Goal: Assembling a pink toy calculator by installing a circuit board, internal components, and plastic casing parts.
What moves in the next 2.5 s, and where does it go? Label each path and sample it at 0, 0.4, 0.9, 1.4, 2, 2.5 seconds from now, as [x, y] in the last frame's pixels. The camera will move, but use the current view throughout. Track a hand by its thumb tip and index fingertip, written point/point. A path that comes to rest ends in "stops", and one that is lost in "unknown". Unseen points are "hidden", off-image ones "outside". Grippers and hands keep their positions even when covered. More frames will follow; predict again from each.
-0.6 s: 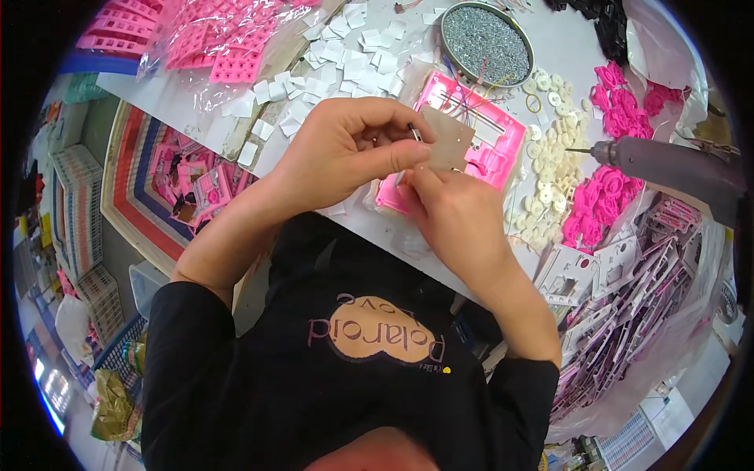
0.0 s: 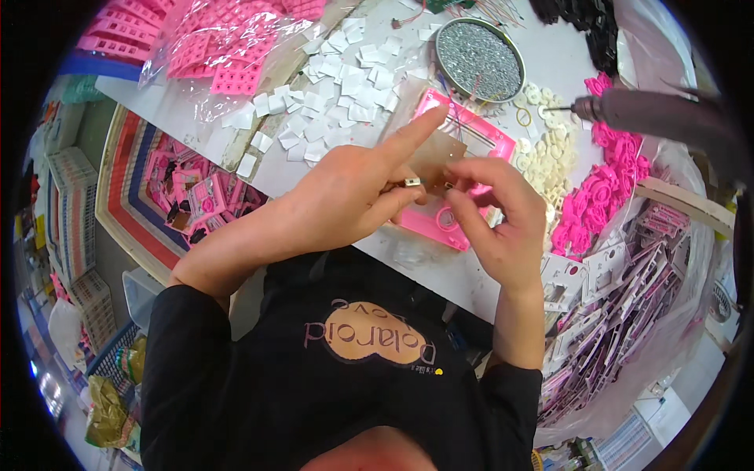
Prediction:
brown circuit board with wires: [431, 159] [448, 166] [439, 166] stops
left hand: [407, 190]/[441, 107] [429, 200]/[462, 137] [412, 240]/[428, 233] [411, 254]/[444, 245] [448, 133]/[440, 120] [442, 118]/[432, 107]
right hand: [448, 194]/[450, 172] [465, 227]/[464, 214] [461, 253]/[462, 247] [453, 273]/[460, 241] [472, 132]/[466, 127] [455, 124]/[470, 127]

